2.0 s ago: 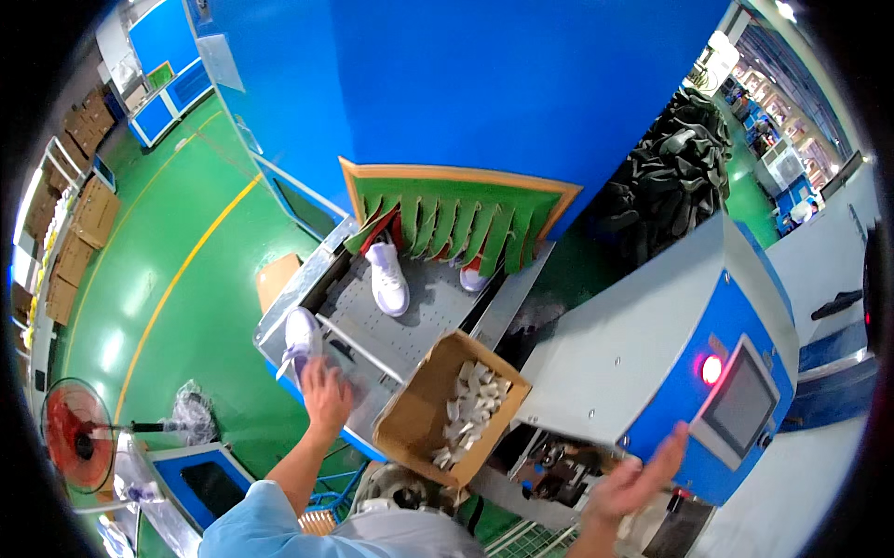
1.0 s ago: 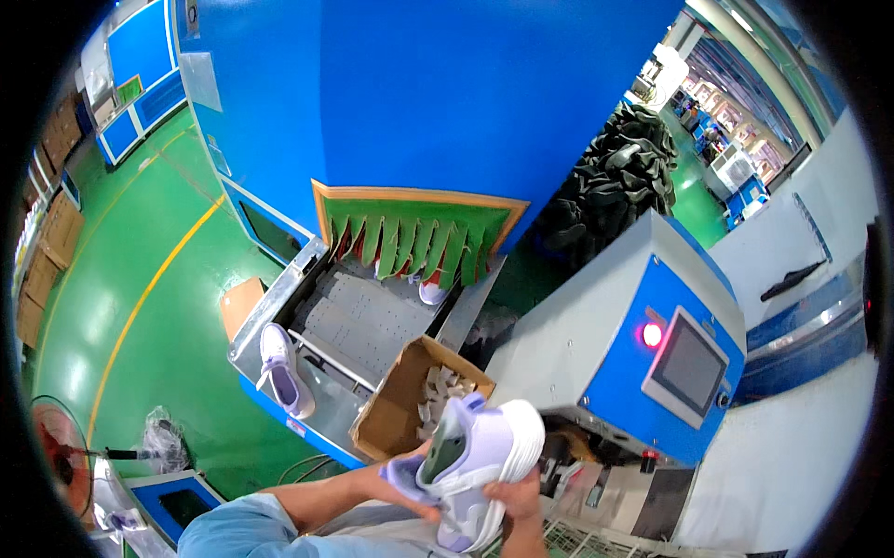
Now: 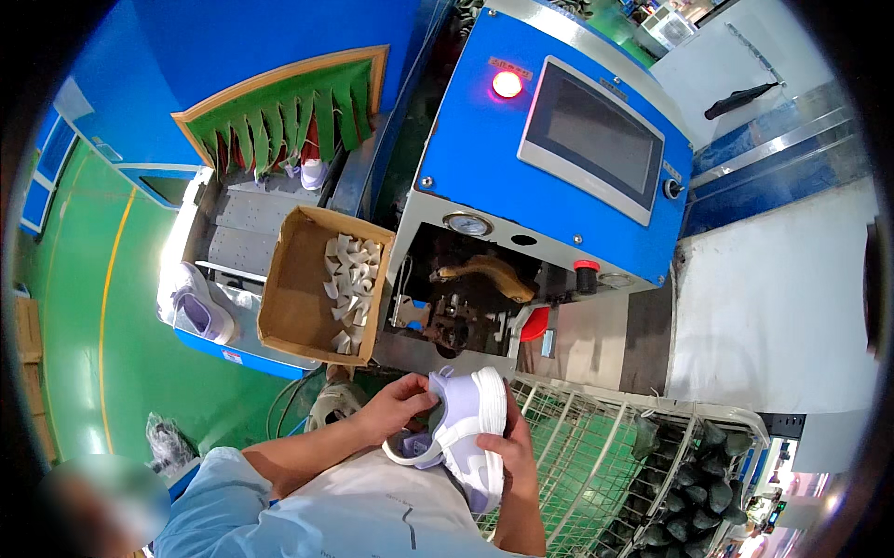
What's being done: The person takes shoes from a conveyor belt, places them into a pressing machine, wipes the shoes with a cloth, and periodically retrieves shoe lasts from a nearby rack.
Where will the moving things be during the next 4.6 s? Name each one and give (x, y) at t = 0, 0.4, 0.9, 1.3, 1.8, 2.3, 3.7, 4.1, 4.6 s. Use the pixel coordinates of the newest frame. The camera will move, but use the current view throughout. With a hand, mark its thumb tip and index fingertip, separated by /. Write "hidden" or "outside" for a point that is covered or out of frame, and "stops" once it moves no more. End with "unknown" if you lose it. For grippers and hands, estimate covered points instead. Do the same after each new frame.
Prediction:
white and lavender sneaker: (197, 303) (197, 303) (197, 303) (197, 303) (197, 303) (197, 303) (197, 303) (197, 303) (180, 291)
white and lavender sneaker: (469, 435) (479, 394) (486, 344) (489, 326) (485, 333) (469, 329) (381, 398) (278, 354) (227, 286)
dark green shoe last: hidden hidden hidden hidden hidden hidden (608, 457) (636, 449) hidden
small white paper strip: hidden (412, 380) (436, 344) (344, 291) hidden hidden hidden hidden hidden
left hand: (436, 392)/(438, 393) (411, 388)/(414, 375) (435, 347)/(439, 352) (355, 308)/(355, 317) (446, 368)/(445, 350) (521, 323)/(515, 306) (393, 399)/(389, 383) (225, 364)/(228, 343) (230, 328)/(221, 328)
right hand: (481, 437)/(496, 381) (483, 386)/(512, 343) (469, 326)/(507, 279) (475, 317)/(515, 280) (477, 334)/(525, 321) (462, 346)/(498, 342) (621, 450)/(630, 457) (644, 441)/(641, 437) (542, 376)/(546, 363)

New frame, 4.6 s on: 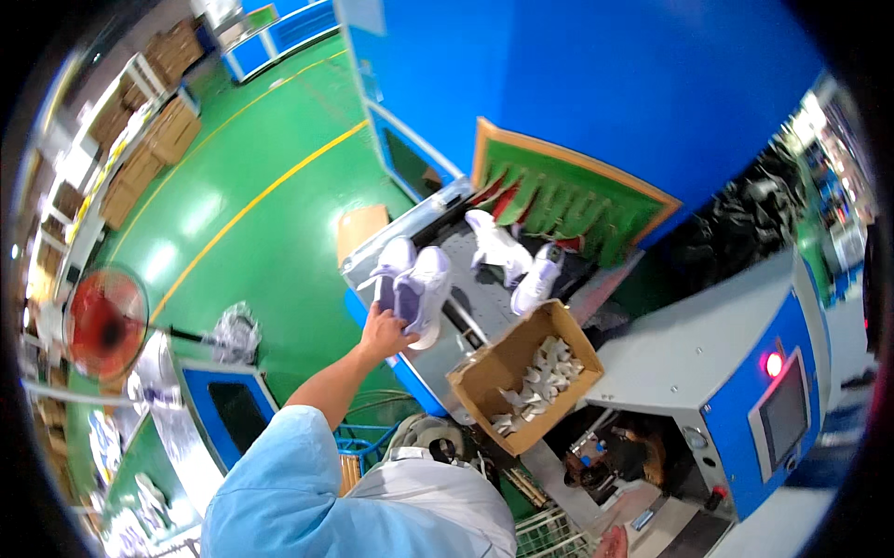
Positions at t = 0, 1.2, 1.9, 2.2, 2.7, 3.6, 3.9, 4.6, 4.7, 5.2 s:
white and lavender sneaker: (536, 279) (549, 273) (557, 390) (588, 468) (578, 542) (614, 487) (613, 484) (492, 517) (511, 495) (519, 518)
dark green shoe last: hidden (557, 259) (544, 343) (570, 420) (594, 511) hidden hidden (587, 490) (602, 488) hidden
left hand: (415, 339)/(403, 329) (552, 295)/(537, 276) (533, 403)/(546, 338) (581, 471)/(571, 432) (550, 495)/(536, 496) (534, 482)/(521, 478) (537, 459)/(526, 455) (545, 485)/(526, 498) (556, 478)/(538, 488) (583, 466)/(573, 456)
right hand: (617, 544)/(624, 537) (693, 432)/(731, 426) (587, 446)/(636, 420) (580, 487)/(644, 456) (599, 552)/(605, 522) (613, 470)/(657, 472) (612, 472)/(657, 473) (572, 501)/(583, 495) (580, 513)/(591, 501) unknown

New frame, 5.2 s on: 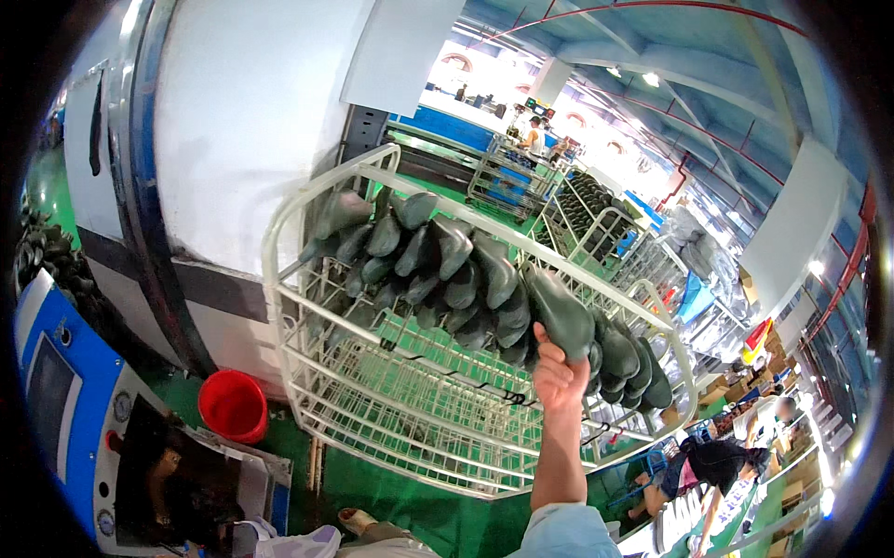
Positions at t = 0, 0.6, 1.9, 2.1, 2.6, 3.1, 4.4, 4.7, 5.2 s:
white and lavender sneaker: hidden hidden outside (253, 548) (255, 495) (221, 485) (319, 551) outside outside
dark green shoe last: hidden hidden outside outside hidden hidden (213, 514) (253, 423) hidden
right hand: (570, 335)/(546, 336) (300, 383)/(297, 397) outside outside/(213, 557) (226, 500)/(205, 466) (197, 500)/(161, 456) (218, 526)/(222, 500) (274, 449)/(261, 422) (370, 200)/(374, 203)

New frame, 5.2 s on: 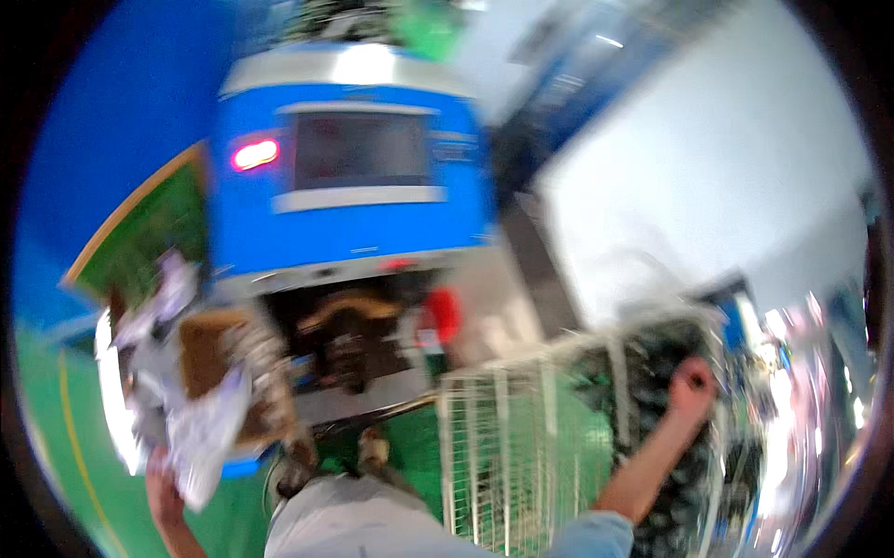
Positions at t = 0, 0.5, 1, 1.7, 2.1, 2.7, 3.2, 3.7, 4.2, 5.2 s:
white and lavender sneaker: (207, 432) (170, 430) outside hidden hidden hidden hidden hidden hidden hidden
white and lavender sneaker: (173, 283) (173, 283) (173, 283) (173, 283) (193, 286) (272, 372) (409, 418) (396, 377) (378, 358) (345, 461)
dark green shoe last: hidden hidden hidden hidden hidden hidden (380, 383) hidden hidden (395, 410)
left hand: (175, 473)/(174, 447) (189, 467)/(181, 465) outside (203, 325)/(182, 310) (205, 292)/(189, 284) (283, 392)/(288, 379) (328, 416)/(338, 416) (358, 422)/(357, 413) (316, 426)/(320, 427) (332, 441)/(343, 443)
right hand: (705, 369)/(704, 373) (539, 351)/(532, 352) (322, 363)/(320, 348) (308, 276)/(314, 231) (315, 302)/(331, 265) (266, 418)/(316, 330) (438, 412)/(412, 393) (389, 372)/(415, 321) (373, 360)/(401, 311) (398, 444)/(414, 406)

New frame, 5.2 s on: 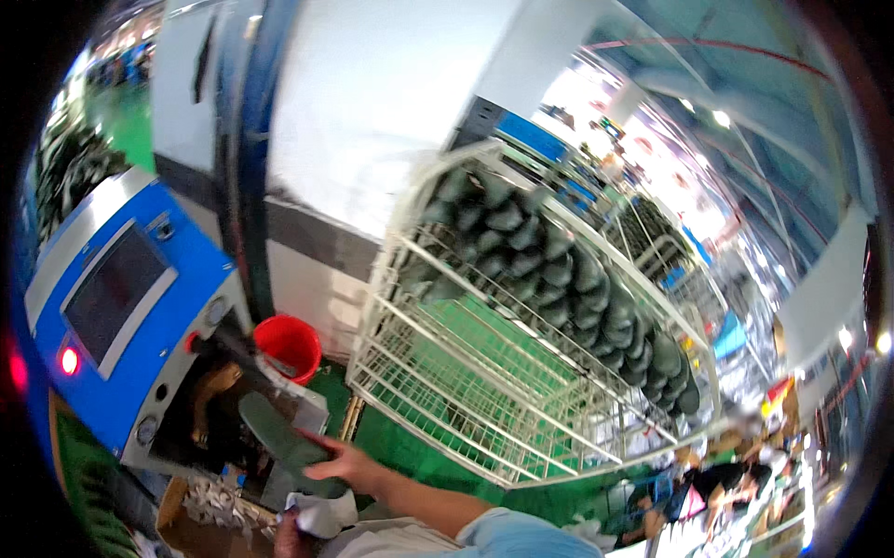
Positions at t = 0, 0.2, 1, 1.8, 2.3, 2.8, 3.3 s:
white and lavender sneaker: (324, 513) (306, 504) outside outside stops
white and lavender sneaker: hidden hidden hidden outside outside (300, 489) (340, 454)
dark green shoe last: (291, 445) (497, 365) hidden hidden hidden hidden hidden
dark green shoe last: hidden hidden hidden hidden (150, 546) (279, 511) (304, 468)
left hand: (298, 509)/(309, 502) (292, 496)/(300, 489) outside unknown
right hand: (315, 466)/(304, 429) (509, 416)/(499, 375) (653, 336)/(654, 326) (167, 392)/(153, 345) (183, 490)/(151, 442) (296, 480)/(284, 479) (319, 428)/(311, 443)

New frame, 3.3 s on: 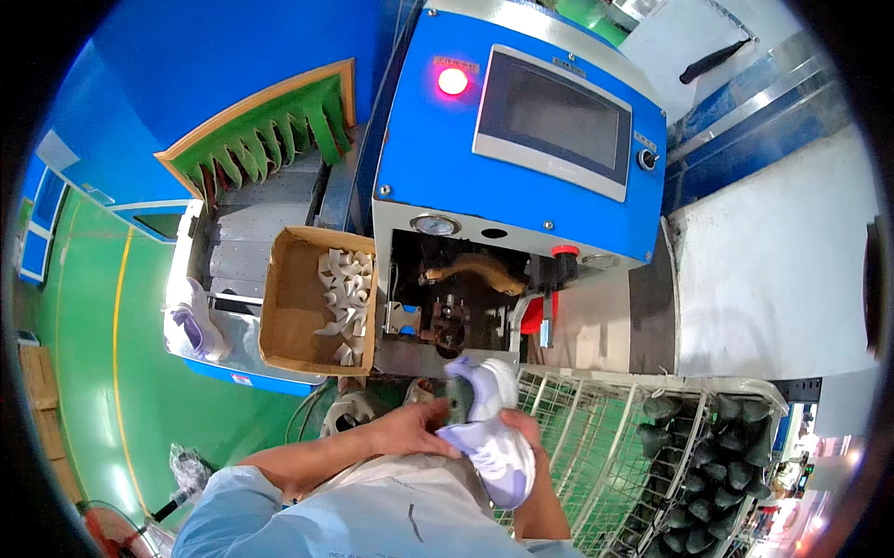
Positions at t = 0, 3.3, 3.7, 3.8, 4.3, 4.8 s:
white and lavender sneaker: (196, 319) hidden hidden hidden (189, 319) (194, 485)
white and lavender sneaker: (492, 430) hidden (451, 425) (413, 411) (220, 313) (213, 475)
dark green shoe last: (460, 398) outside hidden hidden hidden hidden
right hand: (513, 403)/(485, 392) outside outside outside (619, 401)/(628, 392) (480, 300)/(486, 286)

